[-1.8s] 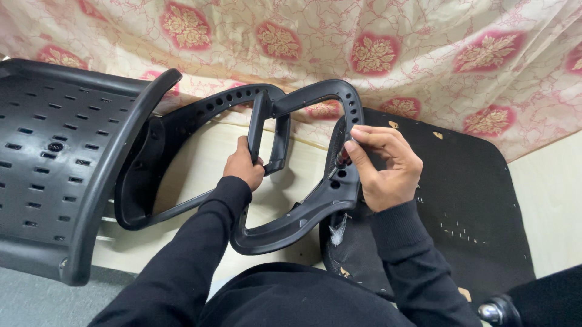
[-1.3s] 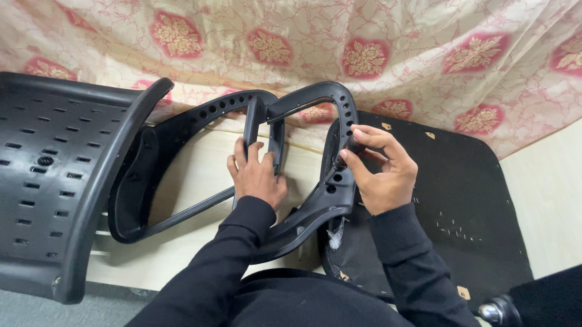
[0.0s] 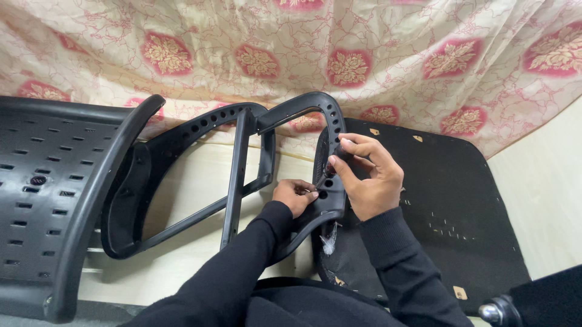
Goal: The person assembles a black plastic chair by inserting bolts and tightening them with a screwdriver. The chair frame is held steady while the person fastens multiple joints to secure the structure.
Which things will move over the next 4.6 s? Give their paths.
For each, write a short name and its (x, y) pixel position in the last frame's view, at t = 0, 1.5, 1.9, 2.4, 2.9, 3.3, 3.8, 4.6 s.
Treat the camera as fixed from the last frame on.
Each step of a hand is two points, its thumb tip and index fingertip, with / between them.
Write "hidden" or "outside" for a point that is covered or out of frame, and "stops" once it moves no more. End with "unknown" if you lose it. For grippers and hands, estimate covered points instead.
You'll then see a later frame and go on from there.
screwdriver with dark red handle: (331, 167) (328, 162) (328, 160) (320, 172) stops
black plastic armrest frame with holes: (328, 194) (329, 196) (329, 198) (335, 183) stops
left hand: (316, 195)/(312, 190) (322, 196)/(319, 193) (324, 196)/(319, 193) (330, 199)/(318, 194) stops
right hand: (333, 159)/(342, 147) (317, 161)/(326, 151) (322, 158)/(328, 149) (309, 168)/(318, 161) (310, 167)/(310, 154) (300, 171)/(307, 158) (299, 175)/(305, 164) (299, 169)/(314, 163)

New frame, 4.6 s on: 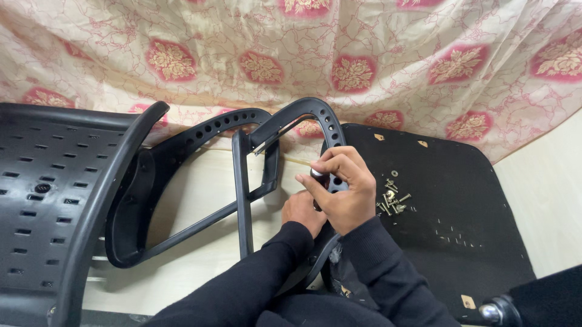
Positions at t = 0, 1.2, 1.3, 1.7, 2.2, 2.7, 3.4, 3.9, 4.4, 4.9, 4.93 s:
right hand: (300, 176)/(316, 170) (303, 177)/(312, 160) (308, 172)/(315, 156) (317, 167)/(314, 152) (324, 164)/(325, 147) (313, 168)/(322, 159) (311, 166)/(311, 152) (310, 171)/(308, 155) (316, 167)/(316, 154) (310, 172)/(316, 159) (311, 171)/(316, 158)

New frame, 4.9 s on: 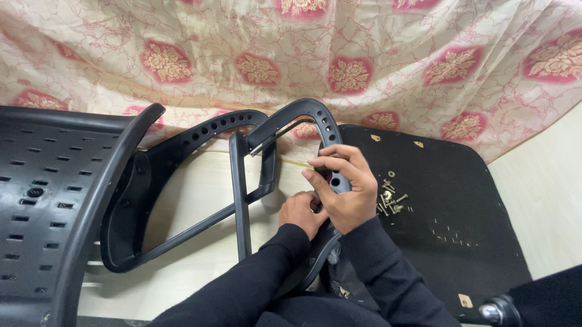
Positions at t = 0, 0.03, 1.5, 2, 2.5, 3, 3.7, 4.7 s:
screwdriver with dark red handle: (322, 174) (322, 174) (321, 171) (323, 172) (323, 170) (329, 172) (333, 166) (325, 168)
left hand: (331, 208)/(319, 203) (331, 208)/(319, 204) (331, 208)/(318, 204) (330, 208)/(318, 205) (331, 208)/(318, 205) (330, 198)/(329, 188) (330, 197)/(323, 193) (326, 207)/(321, 206)
right hand: (307, 173)/(313, 160) (308, 172)/(313, 160) (319, 166)/(316, 155) (323, 166)/(320, 155) (317, 167)/(318, 157) (317, 166)/(329, 162) (320, 165)/(332, 150) (325, 164)/(327, 149)

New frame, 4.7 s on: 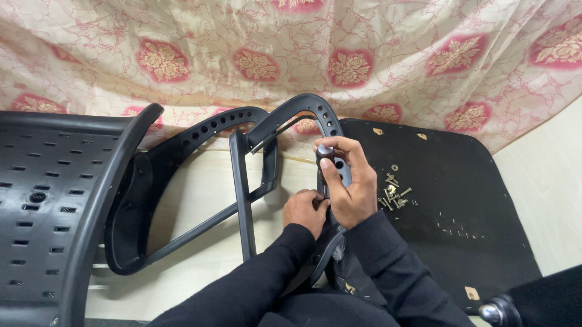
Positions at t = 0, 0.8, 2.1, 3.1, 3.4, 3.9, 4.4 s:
screwdriver with dark red handle: (324, 164) (313, 174) (337, 164) (331, 171) (335, 168) (338, 166) (333, 167)
black plastic armrest frame with holes: (344, 179) (334, 187) (330, 208) stops
left hand: (328, 203)/(323, 202) (325, 210)/(318, 208) (320, 212)/(313, 233) stops
right hand: (324, 160)/(325, 145) (310, 173)/(309, 160) (332, 155)/(343, 146) (334, 155)/(333, 145) (329, 154)/(341, 153) (321, 159)/(337, 154) (333, 153)/(334, 145)

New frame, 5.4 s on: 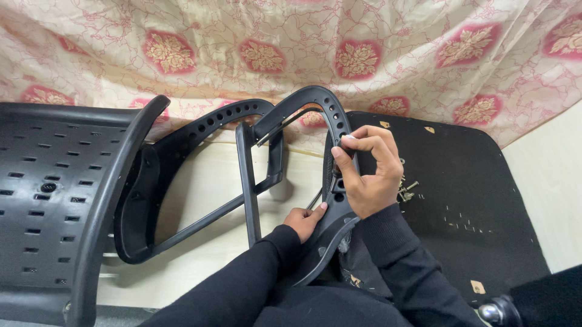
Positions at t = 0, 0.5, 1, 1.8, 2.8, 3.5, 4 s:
black plastic armrest frame with holes: (336, 202) (335, 202) (336, 202) (336, 201) (336, 202) (339, 199) (346, 177)
left hand: (325, 205)/(319, 226) (325, 205)/(318, 224) (325, 206)/(319, 226) (325, 204)/(320, 225) (328, 206)/(316, 204) (337, 193)/(332, 190) (337, 198)/(327, 190)
right hand: (336, 148)/(347, 145) (327, 152)/(343, 150) (326, 153)/(341, 149) (334, 148)/(335, 140) (331, 154)/(337, 138) (337, 152)/(342, 142) (320, 159)/(330, 152)

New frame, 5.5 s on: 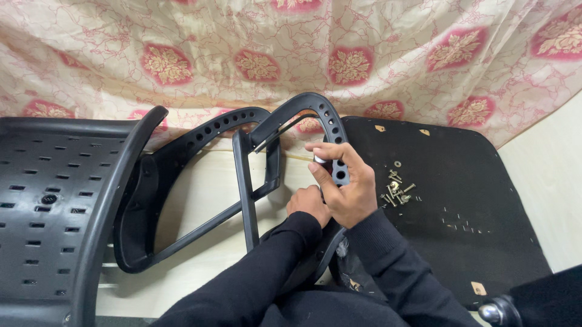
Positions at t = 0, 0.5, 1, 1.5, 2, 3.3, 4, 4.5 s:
screwdriver with dark red handle: (322, 168) (326, 169) (325, 170) (327, 166) (329, 165) (337, 161) (335, 166) (340, 161)
black plastic armrest frame with holes: (340, 182) (343, 182) (342, 182) (330, 196) (331, 196) (336, 202) (338, 200) (336, 205)
left hand: (335, 201)/(319, 200) (337, 202)/(320, 200) (336, 205)/(319, 202) (331, 202)/(316, 215) (332, 204)/(315, 205) (332, 198)/(328, 195) (337, 189)/(333, 185) (338, 193)/(327, 192)
right hand: (312, 165)/(318, 156) (312, 166)/(322, 156) (309, 167)/(319, 155) (329, 153)/(324, 146) (334, 153)/(332, 150) (333, 161)/(340, 149) (340, 151)/(335, 142) (327, 158)/(336, 135)

